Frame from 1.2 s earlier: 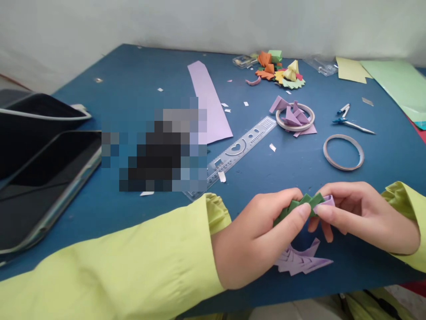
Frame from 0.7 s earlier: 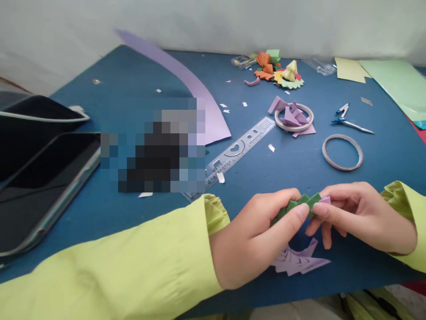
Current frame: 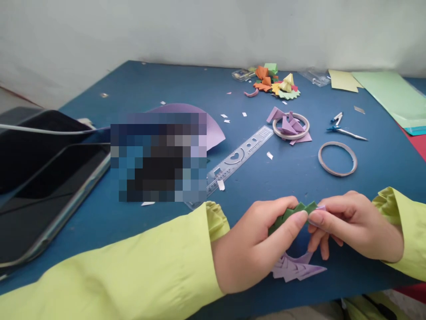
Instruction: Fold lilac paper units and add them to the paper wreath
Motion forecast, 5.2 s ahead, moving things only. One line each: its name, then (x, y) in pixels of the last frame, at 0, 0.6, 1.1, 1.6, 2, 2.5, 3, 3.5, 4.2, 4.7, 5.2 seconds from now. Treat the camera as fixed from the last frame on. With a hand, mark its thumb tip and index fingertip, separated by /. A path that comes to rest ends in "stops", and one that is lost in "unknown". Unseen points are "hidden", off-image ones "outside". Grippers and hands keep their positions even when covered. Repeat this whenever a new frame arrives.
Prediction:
lilac and green paper wreath: (298, 240) (304, 200) (293, 194) (293, 194) (293, 194) (291, 194) (286, 210) stops
thin tape roll: (337, 159) (337, 159) hidden hidden hidden hidden hidden (332, 154) (314, 207) (297, 204) (291, 210)
left hand: (304, 212)/(291, 237) (302, 224)/(318, 207) (310, 227)/(306, 228) (308, 218)/(303, 227) (307, 219)/(302, 227) (307, 219)/(301, 228) (279, 168)/(281, 180) (283, 181)/(289, 185) (310, 219)/(315, 221) (312, 244)/(306, 239) (307, 238)/(306, 236)
right hand: (304, 224)/(313, 242) (331, 186)/(320, 190) (318, 156)/(312, 152) (311, 154)/(308, 147) (312, 153)/(309, 149) (313, 153)/(307, 143) (314, 154)/(309, 145) (321, 159)/(328, 137) (312, 235)/(302, 181) (327, 200)/(320, 214) (328, 252)/(313, 241)

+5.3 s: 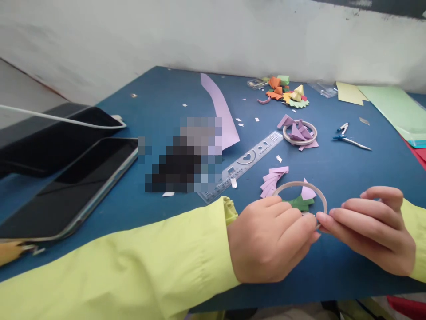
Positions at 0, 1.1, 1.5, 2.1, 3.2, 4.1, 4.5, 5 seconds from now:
lilac and green paper wreath: (286, 190) (286, 190) (286, 190) (290, 177) (294, 183) stops
thin tape roll: (300, 209) (308, 208) (305, 202) (343, 166) (337, 167) stops
left hand: (313, 235)/(310, 235) (313, 230)/(320, 246) (314, 233)/(308, 240) (295, 201)/(304, 201) (303, 201)/(310, 228) (300, 198)/(307, 218) (302, 200)/(305, 223) (294, 196)/(291, 212)

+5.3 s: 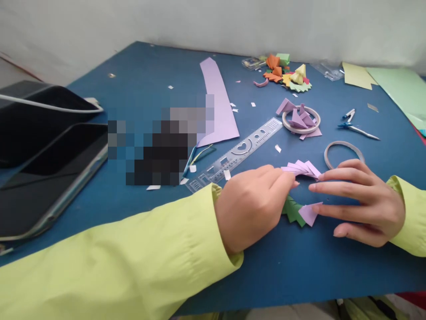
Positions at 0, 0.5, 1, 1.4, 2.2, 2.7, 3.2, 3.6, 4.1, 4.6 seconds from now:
lilac and green paper wreath: (296, 196) (296, 182) (289, 185) (289, 186) (289, 187) (289, 187) (284, 185) (286, 182) (290, 183) (297, 190)
left hand: (292, 183)/(288, 191) (301, 208)/(297, 212) (305, 229)/(300, 222) (305, 231)/(291, 229) (304, 233)/(290, 234) (305, 232)/(293, 233) (305, 233)/(293, 231) (305, 217)/(298, 223) (311, 221)/(302, 219) (319, 236)/(297, 210)
right hand: (336, 235)/(316, 215) (332, 230)/(311, 215) (328, 225)/(310, 216) (328, 226)/(311, 214) (328, 233)/(311, 215) (332, 241)/(313, 216) (340, 243)/(330, 224) (328, 237)/(311, 216) (335, 182)/(327, 176) (300, 125)/(298, 123)

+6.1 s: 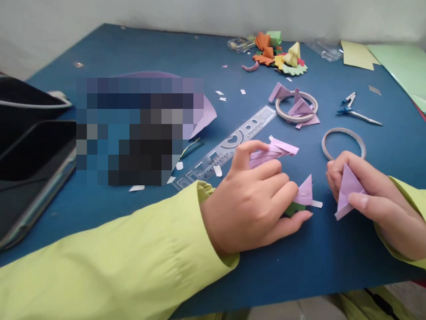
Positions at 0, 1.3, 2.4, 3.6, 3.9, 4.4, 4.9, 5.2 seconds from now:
lilac and green paper wreath: (283, 176) (286, 178) (289, 175) (285, 172) (285, 171) (290, 179) (288, 180) (303, 237)
folded lilac paper unit: (349, 191) (330, 185) (331, 191) (323, 181) (333, 184) (330, 193) (328, 198) (343, 243)
left hand: (309, 208)/(283, 204) (312, 213)/(285, 206) (312, 214)/(285, 206) (310, 213)/(282, 204) (313, 214)/(283, 203) (316, 223)/(283, 211) (324, 232)/(286, 213) (341, 280)/(306, 253)
right hand: (340, 192)/(342, 195) (323, 192)/(309, 173) (328, 200)/(306, 183) (318, 185)/(320, 178) (317, 185)/(329, 207) (316, 194)/(348, 214) (317, 193)/(340, 226) (362, 280)/(317, 212)

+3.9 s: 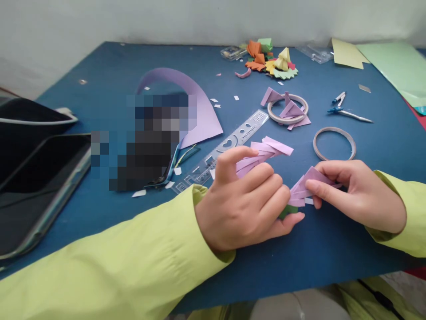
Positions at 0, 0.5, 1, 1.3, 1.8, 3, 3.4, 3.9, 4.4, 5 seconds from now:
lilac and green paper wreath: (276, 171) (282, 179) (278, 179) (290, 232) (303, 258) (277, 245) (278, 249) (284, 236) stops
folded lilac paper unit: (317, 180) (315, 189) (312, 193) (322, 234) (336, 260) (314, 209) (313, 212) (310, 208) (310, 210) (312, 207)
left hand: (304, 211)/(275, 202) (307, 219)/(276, 209) (311, 226)/(278, 211) (318, 266)/(294, 247) unknown
right hand: (306, 183)/(318, 203) (306, 192)/(337, 209) (304, 190)/(328, 220) (338, 266)/(305, 208) (330, 266)/(331, 261) (307, 201)/(306, 205) (300, 223)/(328, 219) (305, 207)/(323, 217) (308, 213)/(330, 226) (311, 204)/(326, 216)

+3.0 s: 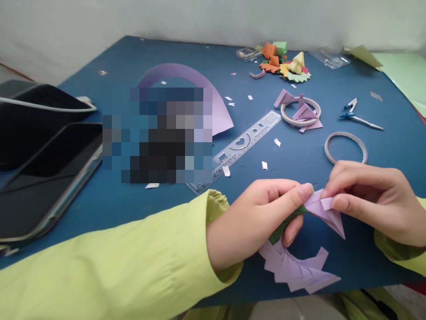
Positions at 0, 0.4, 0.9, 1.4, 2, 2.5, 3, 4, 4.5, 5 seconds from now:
lilac and green paper wreath: (293, 244) (293, 248) (297, 236) (298, 240) (297, 236) (297, 235) (300, 234) (301, 235) (299, 241) (295, 240)
folded lilac paper unit: (331, 212) (328, 214) (324, 210) (323, 212) (326, 209) (320, 202) (329, 203) (328, 207) (329, 212) (328, 215)
left hand: (314, 188)/(297, 232) (320, 190)/(296, 235) (322, 212)/(303, 227) (324, 214)/(308, 230) (320, 206)/(306, 227) (318, 206)/(308, 222) (313, 205)/(312, 222) (314, 214)/(304, 226) (314, 216)/(307, 228) (316, 206)/(305, 226)
right hand: (324, 203)/(322, 207) (315, 224)/(343, 223) (319, 209)/(337, 220) (321, 216)/(344, 230) (325, 206)/(341, 219) (324, 213)/(332, 219) (317, 207)/(328, 233) (316, 212)/(334, 241) (311, 229)/(327, 250) (308, 235)/(325, 254)

